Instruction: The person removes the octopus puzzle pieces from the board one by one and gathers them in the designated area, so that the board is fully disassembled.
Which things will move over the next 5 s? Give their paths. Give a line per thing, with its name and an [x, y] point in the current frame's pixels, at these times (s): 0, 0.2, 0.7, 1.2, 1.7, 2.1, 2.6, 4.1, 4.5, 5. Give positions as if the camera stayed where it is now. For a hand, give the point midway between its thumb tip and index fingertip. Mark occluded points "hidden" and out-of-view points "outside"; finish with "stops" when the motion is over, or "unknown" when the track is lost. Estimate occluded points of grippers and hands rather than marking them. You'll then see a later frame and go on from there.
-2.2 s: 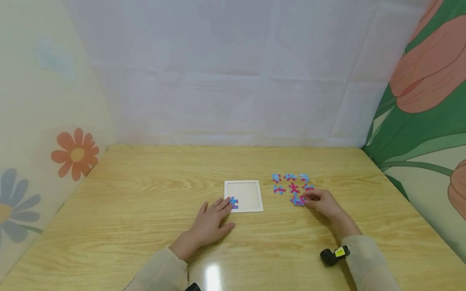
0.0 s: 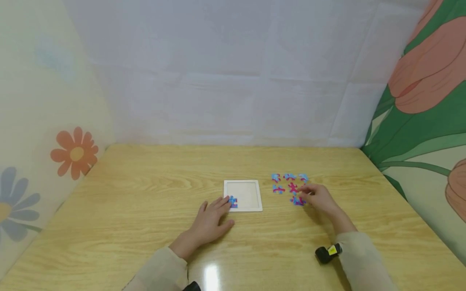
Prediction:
right hand: [283, 192] [278, 190] [257, 189] [232, 196] [222, 200] stops

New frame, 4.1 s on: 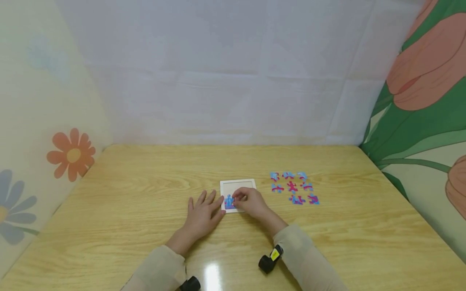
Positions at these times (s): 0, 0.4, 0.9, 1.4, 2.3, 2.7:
blue and purple corner puzzle piece: [229, 203] [230, 203] [230, 202] [231, 202] [244, 198] [250, 196]
right hand: [218, 199] [219, 200] [219, 199] [220, 198] [233, 194] [239, 193]

